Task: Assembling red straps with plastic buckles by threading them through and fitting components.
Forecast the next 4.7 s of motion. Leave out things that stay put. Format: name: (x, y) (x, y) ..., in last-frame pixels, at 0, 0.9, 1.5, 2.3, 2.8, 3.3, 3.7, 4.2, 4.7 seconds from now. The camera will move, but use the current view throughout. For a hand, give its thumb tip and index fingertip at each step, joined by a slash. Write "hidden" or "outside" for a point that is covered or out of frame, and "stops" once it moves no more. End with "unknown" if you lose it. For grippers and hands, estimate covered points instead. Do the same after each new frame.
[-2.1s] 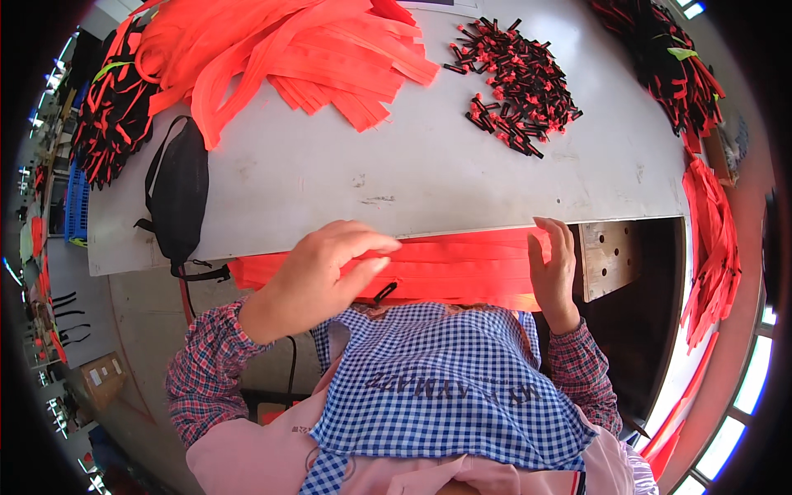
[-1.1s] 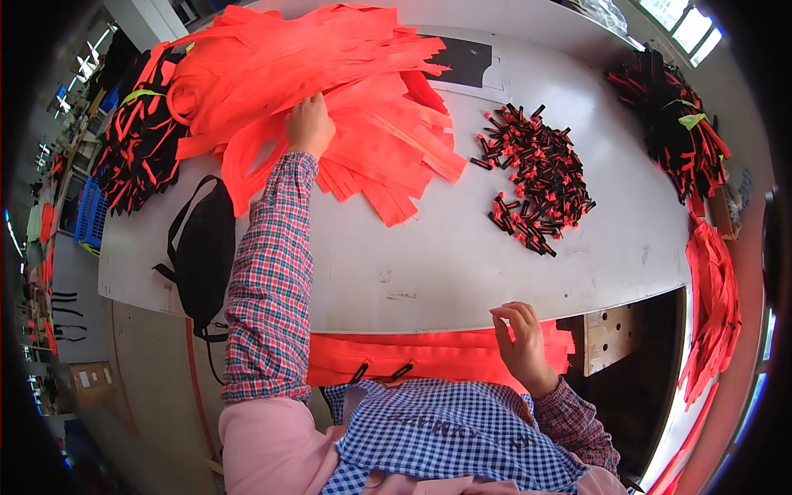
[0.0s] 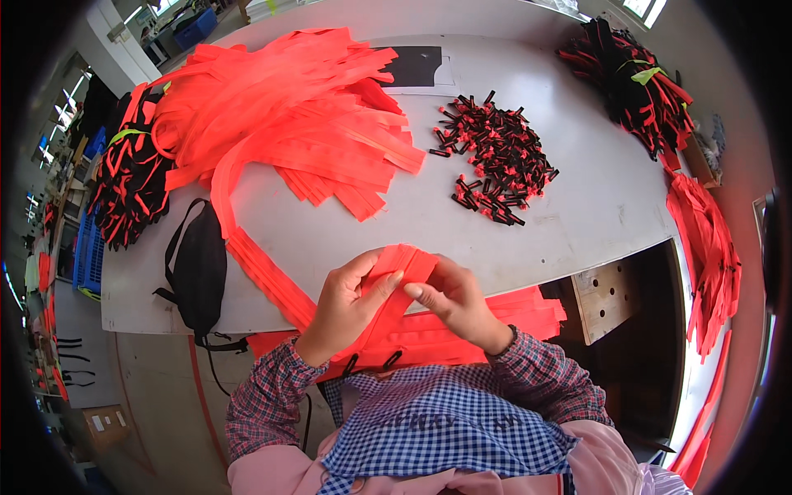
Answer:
red zipper strap: (316, 316) (332, 339) (358, 348) (371, 351) (331, 332) (324, 329) (320, 337) (325, 323) (325, 318)
red slider with black pull tab: hidden hidden hidden (457, 267) (419, 289) (423, 292) (426, 295) (429, 299) (373, 295)
left hand: (400, 278)/(403, 256) (404, 297)/(409, 286) (386, 296)/(384, 280) (394, 288)/(393, 271) (410, 302)/(410, 285) (404, 306)/(410, 291) (401, 304)/(405, 291) (400, 301)/(402, 278) (392, 300)/(393, 275)
right hand: (409, 288)/(404, 276) (415, 285)/(414, 297) (457, 178)/(465, 178) (460, 239)/(448, 252) (422, 297)/(426, 277) (413, 310)/(420, 290) (415, 309)/(411, 283) (419, 322)/(415, 289) (415, 311)/(405, 304)

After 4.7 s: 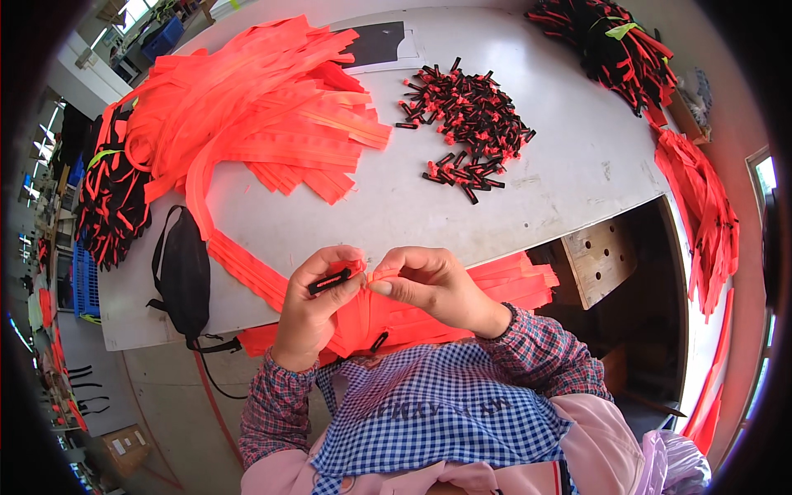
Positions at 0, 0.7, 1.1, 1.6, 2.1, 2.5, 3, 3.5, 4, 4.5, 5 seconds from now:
red zipper strap: (291, 306) (286, 294) (286, 294) (286, 296) (291, 297) (298, 297) (286, 308) (402, 236) (242, 331) (297, 377) (323, 387)
red slider with black pull tab: (337, 277) (342, 298) (349, 316) (351, 318) (350, 317) (355, 303) (345, 298) (374, 261) hidden hidden hidden
left hand: (357, 280)/(356, 254) (370, 300)/(369, 267) (372, 315)/(374, 294) (371, 319)/(374, 298) (383, 315)/(383, 297) (393, 302)/(388, 291) (397, 297)/(387, 294) (302, 307)/(294, 289) (191, 300)/(186, 295) (310, 307)/(311, 291) (338, 291)/(338, 284)
right hand: (382, 290)/(372, 283) (381, 294)/(373, 283) (378, 324)/(375, 299) (380, 327)/(376, 305) (381, 320)/(388, 303) (386, 304)/(392, 292) (391, 262)/(392, 265) (607, 118)/(628, 103) (441, 285)/(436, 264) (345, 295)/(335, 284) (359, 270)/(366, 273)

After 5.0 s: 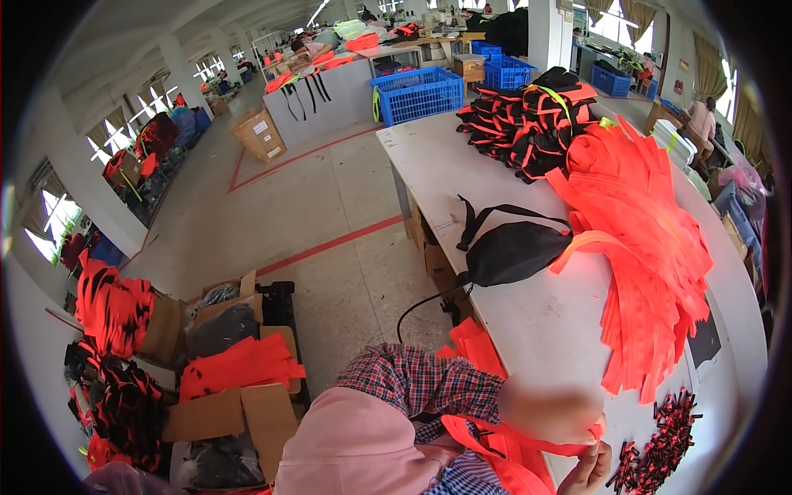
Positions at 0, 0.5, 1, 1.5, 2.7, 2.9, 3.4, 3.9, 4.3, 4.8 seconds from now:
red zipper strap: (476, 433) (483, 444) (484, 444) (489, 447) (572, 307) (589, 429) (562, 450) (557, 451) (560, 454) (566, 467)
red slider with black pull tab: hidden hidden hidden hidden hidden hidden hidden hidden (640, 441) (611, 475)
left hand: (588, 442)/(588, 439) (588, 458)/(587, 452) (600, 461)/(596, 455) (611, 451)/(608, 447) (619, 183)/(618, 157) (615, 392)/(625, 388) (597, 433)/(606, 426) (597, 431)/(607, 424) (599, 430)/(609, 423) (607, 452)/(618, 446)
right hand: (594, 446)/(583, 447) (601, 460)/(591, 447) (594, 460)/(602, 453) (619, 453)/(609, 437) (617, 472)/(622, 468) (630, 452)/(635, 450) (625, 441)/(626, 442) (625, 449)/(628, 446) (650, 442)/(646, 440) (639, 464)/(623, 466)

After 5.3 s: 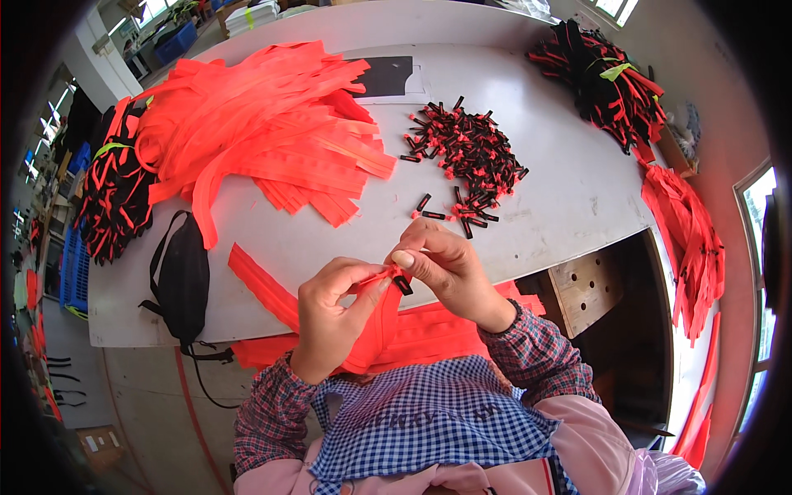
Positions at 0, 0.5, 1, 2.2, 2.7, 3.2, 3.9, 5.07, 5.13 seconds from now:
red zipper strap: (365, 344) (358, 354) (357, 347) (354, 350) (358, 360) (359, 363) (359, 365) (412, 326) (398, 337)
red slider with black pull tab: (400, 281) (409, 296) (384, 298) (394, 313) (386, 326) (383, 331) (390, 339) (335, 378) (351, 374)
left hand: (382, 282)/(381, 268) (384, 287)/(382, 278) (369, 281)/(371, 252) (376, 301)/(382, 276) (374, 320)/(380, 302) (377, 328)/(384, 313) (383, 330)/(386, 314) (322, 369)/(308, 343) (330, 372)/(324, 341)
right hand: (398, 260)/(393, 265) (393, 271)/(390, 268) (396, 280)/(386, 277) (391, 298)/(386, 294) (387, 332)/(387, 311) (386, 342)/(387, 318) (389, 344)/(394, 328) (582, 246)/(569, 243) (568, 271)/(559, 275)

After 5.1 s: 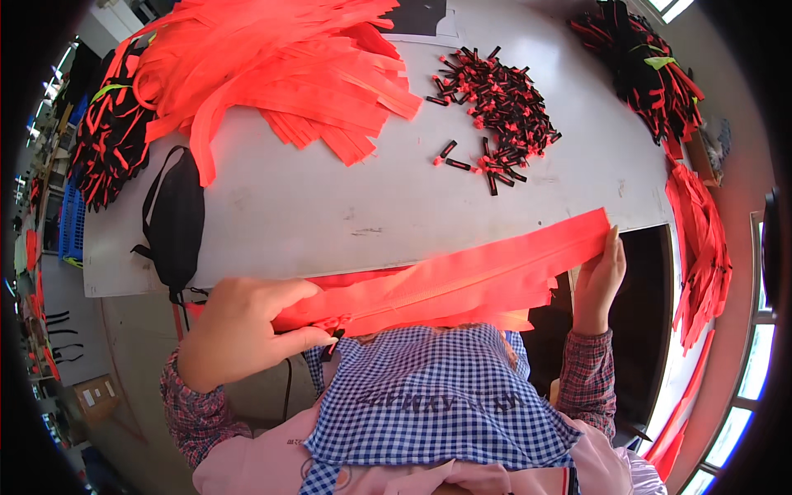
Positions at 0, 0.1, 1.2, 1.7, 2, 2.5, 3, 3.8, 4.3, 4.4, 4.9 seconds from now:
red zipper strap: (427, 287) (408, 295) (398, 297) stops
red zipper strap: hidden hidden (336, 70) (349, 201) (349, 222) (321, 228) (337, 223) (342, 223) (170, 237) (205, 254) (297, 270)
red slider with black pull tab: (334, 337) (351, 331) (369, 324) stops
red slider with black pull tab: (445, 151) (445, 151) (445, 151) (445, 151) (445, 151) (445, 151) (445, 151) (445, 151) (450, 170) (451, 175) (457, 209)
left hand: (321, 330)/(307, 299) (329, 331)/(325, 295) (344, 89)/(347, 77) (315, 185)/(310, 157) (278, 165)/(274, 148) (418, 247)/(418, 215) (406, 245)/(416, 230) (414, 260)/(426, 250) unknown
right hand: (613, 228)/(600, 221) (592, 251)/(582, 252) (433, 157)/(433, 144) (465, 230)/(462, 222) (483, 297)/(487, 272) (435, 235)/(421, 228) (427, 238)/(414, 240) (425, 228)/(409, 237) (454, 148)/(456, 144) (453, 146)/(457, 143) (439, 218)/(439, 201)

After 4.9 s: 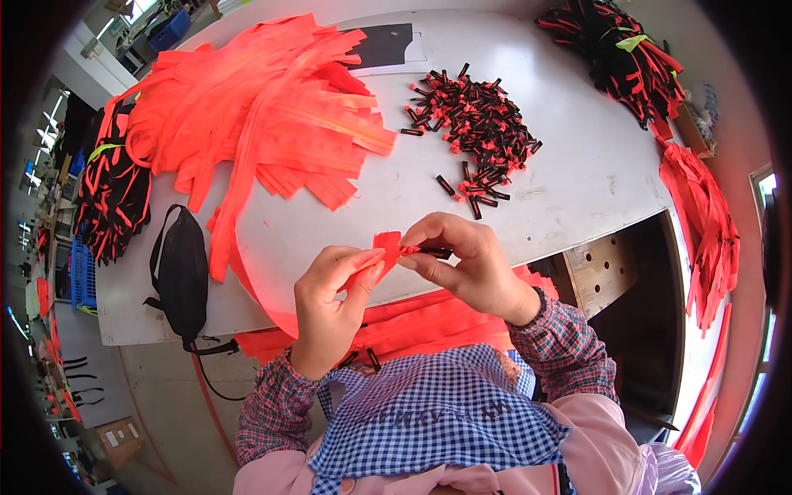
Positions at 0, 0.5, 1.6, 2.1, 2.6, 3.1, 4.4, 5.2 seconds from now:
red slider with black pull tab: (424, 251) (390, 263) (354, 310) (367, 316) (382, 306) (370, 321) (375, 330) (398, 330)
left hand: (373, 268)/(374, 252) (367, 278)/(377, 257) (346, 289)/(354, 260) (356, 293)/(365, 268) (367, 298)/(370, 265) (366, 317)/(371, 302) (381, 324)/(380, 312) (391, 319)/(389, 309)
right hand: (411, 260)/(409, 244) (396, 270)/(379, 244) (378, 287)/(370, 290) (380, 284)/(375, 288) (379, 297)/(376, 287) (378, 329)/(373, 307) (382, 337)/(388, 319) (395, 304)/(399, 299)

